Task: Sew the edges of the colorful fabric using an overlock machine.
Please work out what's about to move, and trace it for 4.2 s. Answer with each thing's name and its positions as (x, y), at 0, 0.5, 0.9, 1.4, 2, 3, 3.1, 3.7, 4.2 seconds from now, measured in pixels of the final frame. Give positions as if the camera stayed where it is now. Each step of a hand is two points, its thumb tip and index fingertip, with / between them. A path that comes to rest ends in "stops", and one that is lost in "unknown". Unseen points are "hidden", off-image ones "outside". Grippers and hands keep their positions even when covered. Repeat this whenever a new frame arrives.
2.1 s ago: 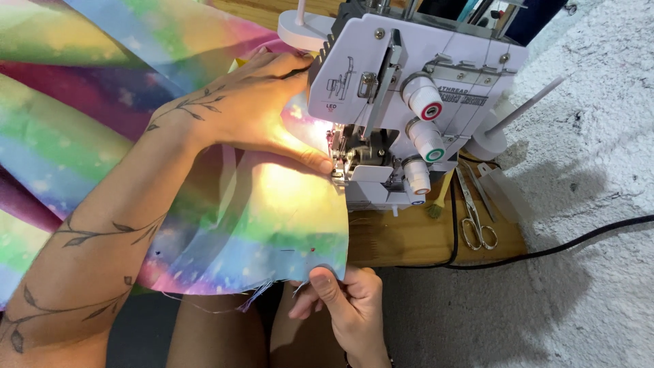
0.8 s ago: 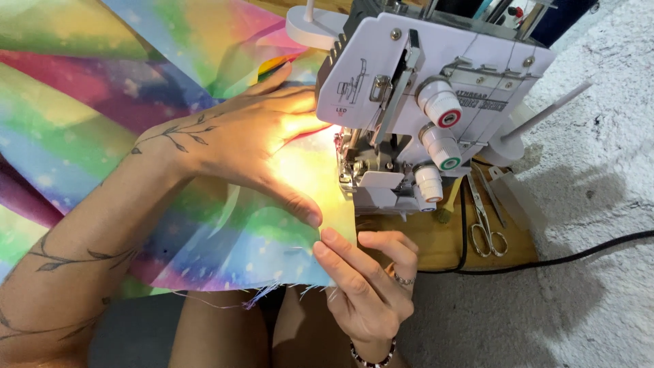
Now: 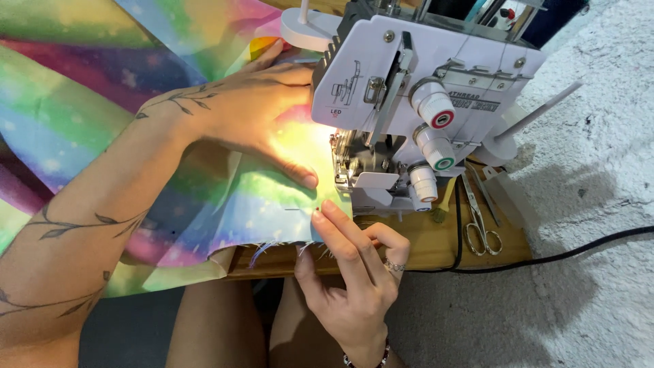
rainbow pastel fabric: (215, 179) (217, 162) (220, 158) (220, 154) (218, 149) (151, 120) (151, 121) (147, 118) (106, 119)
left hand: (309, 188)/(323, 119) (314, 166)/(346, 88) (317, 151)/(339, 82) (312, 132)/(333, 70) (313, 63)/(311, 83) (301, 225)/(330, 164) (300, 224)/(328, 163) (297, 213)/(312, 140) (294, 192)/(289, 139)
right hand: (306, 239)/(314, 219) (295, 238)/(315, 207) (298, 236)/(319, 205) (300, 239)/(312, 211) (294, 240)/(310, 202) (301, 320)/(305, 330) (297, 320)/(301, 331) (293, 314)/(297, 324) (279, 316)/(280, 319)

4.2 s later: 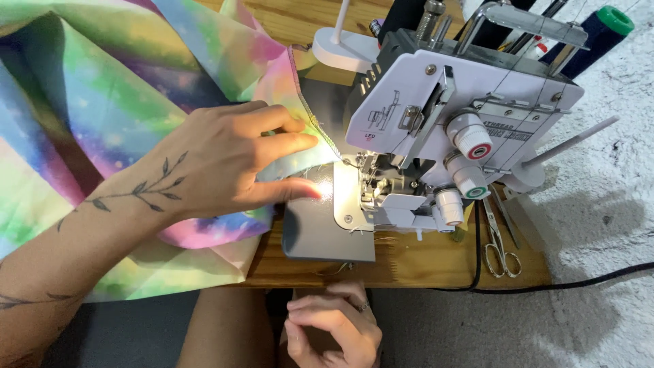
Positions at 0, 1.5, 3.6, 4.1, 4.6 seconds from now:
rainbow pastel fabric: (138, 118) (158, 168) (177, 118) (182, 117) (182, 132)
left hand: (311, 195)/(308, 143) (357, 265)/(351, 210) (338, 213)/(359, 191) (343, 212)/(365, 186) (309, 229)/(309, 157)
right hand: (291, 316)/(291, 319) (358, 322)/(341, 303) unknown

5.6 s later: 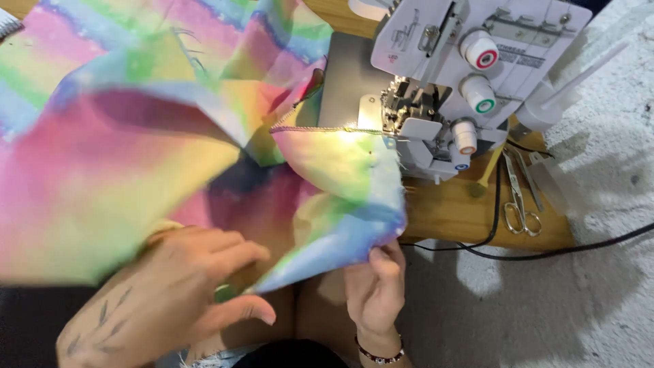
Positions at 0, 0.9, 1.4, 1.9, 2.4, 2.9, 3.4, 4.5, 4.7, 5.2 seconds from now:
rainbow pastel fabric: (209, 164) (233, 140) (233, 138) (232, 140) (228, 141) (225, 131) (205, 123) (275, 111) (287, 98) (274, 114)
red-headed sewing pin: (370, 164) hidden hidden hidden hidden hidden hidden (388, 208) hidden hidden
left hand: (274, 302)/(269, 253) (358, 164)/(360, 133) (363, 168)/(357, 123) (367, 173)/(355, 114) (369, 176)/(354, 111) (376, 179)/(350, 102) (349, 101)/(333, 106) (373, 216)/(380, 198) (333, 183)/(339, 151) (289, 184)/(295, 155)
right hand: (372, 252)/(360, 216) (320, 276)/(324, 292) (325, 271)/(319, 272) (327, 275)/(327, 249) (331, 274)/(333, 246) (333, 259)/(331, 245) (332, 246)/(330, 233) (399, 225)/(396, 223) (506, 190)/(511, 192) (590, 84)/(588, 84)

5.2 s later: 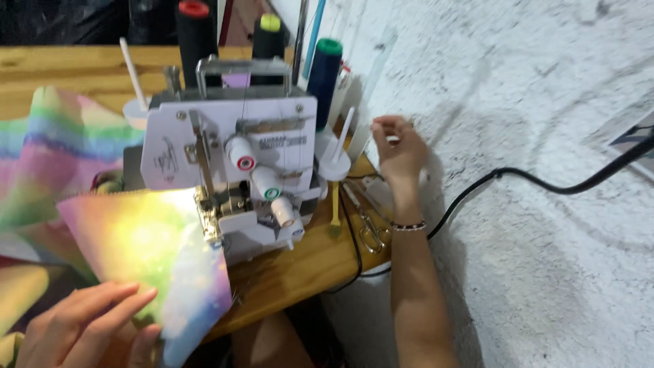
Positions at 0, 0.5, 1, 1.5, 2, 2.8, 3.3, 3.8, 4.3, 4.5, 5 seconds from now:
rainbow pastel fabric: (107, 256) (110, 248) (22, 298) (92, 326) (136, 313) (148, 284) (142, 271) (135, 275) (128, 269) (128, 267) (133, 266)
left hand: (155, 316)/(149, 284) (112, 290)/(113, 263) outside (10, 298)/outside (219, 237)/(188, 187) (216, 228)/(192, 170) (208, 224)/(190, 165) (209, 216)/(191, 155) (190, 186)/(203, 145) (197, 172)/(195, 173) (205, 169)/(214, 154)
right hand: (375, 123)/(375, 122) (381, 144)/(380, 135) outside/(172, 317) outside/(186, 334) outside/(226, 366) outside/(231, 356) (224, 367)/(221, 347) (218, 358)/(209, 328) (218, 356)/(213, 329) (218, 358)/(211, 329) (223, 348)/(216, 325)

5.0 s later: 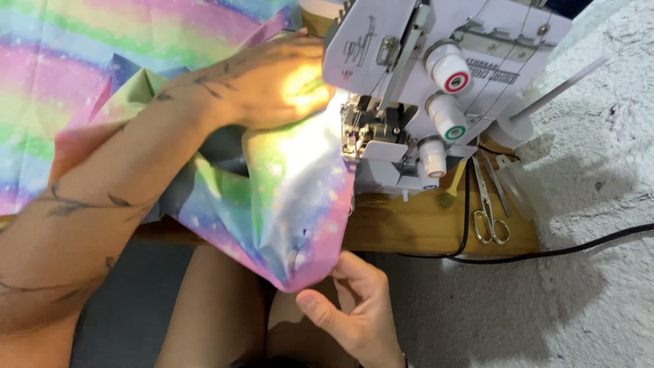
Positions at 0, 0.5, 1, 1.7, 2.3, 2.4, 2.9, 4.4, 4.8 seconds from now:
rainbow pastel fabric: (240, 174) (229, 184) (251, 194) (260, 184) (255, 187) (256, 187) (250, 187) (239, 198) (239, 197)
left hand: (333, 94)/(344, 79) (293, 72)/(273, 93) (278, 58)/(275, 65) (331, 167)/(347, 66) (329, 160)/(347, 69) (329, 159)/(344, 77) (330, 145)/(328, 77) (332, 106)/(358, 25) (345, 164)/(357, 96)
right hand: (300, 295)/(295, 265) (262, 286)/(273, 254) (307, 280)/(297, 266) (311, 290)/(302, 277) (308, 292)/(302, 279) (311, 290)/(304, 278) (314, 284)/(306, 269) (325, 269)/(317, 247) (310, 287)/(301, 254)

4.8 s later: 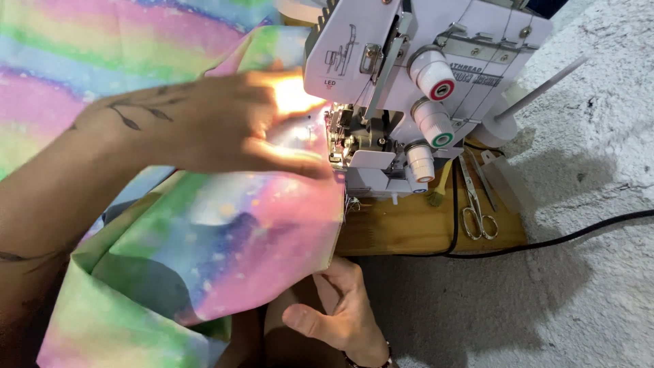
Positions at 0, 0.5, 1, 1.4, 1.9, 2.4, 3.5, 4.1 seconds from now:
rainbow pastel fabric: (209, 215) (215, 225) (214, 220) (211, 216) (202, 212) (198, 208) (226, 217) (224, 199)
blue-headed sewing pin: (310, 125) (310, 125) (310, 125) (310, 125) hidden hidden hidden (289, 54)
left hand: (321, 172)/(330, 98) (311, 208)/(329, 121) (308, 193)/(350, 93) (308, 179)/(345, 90) (309, 161)/(339, 76) (307, 143)/(339, 63) (286, 78)/(281, 32) (294, 76)/(298, 52)
right hand: (291, 306)/(281, 268) (309, 329)/(304, 320) (305, 338)/(294, 320) (307, 338)/(293, 306) (311, 321)/(293, 287) (312, 313)/(297, 272) (318, 290)/(310, 240) (316, 266)/(318, 228)

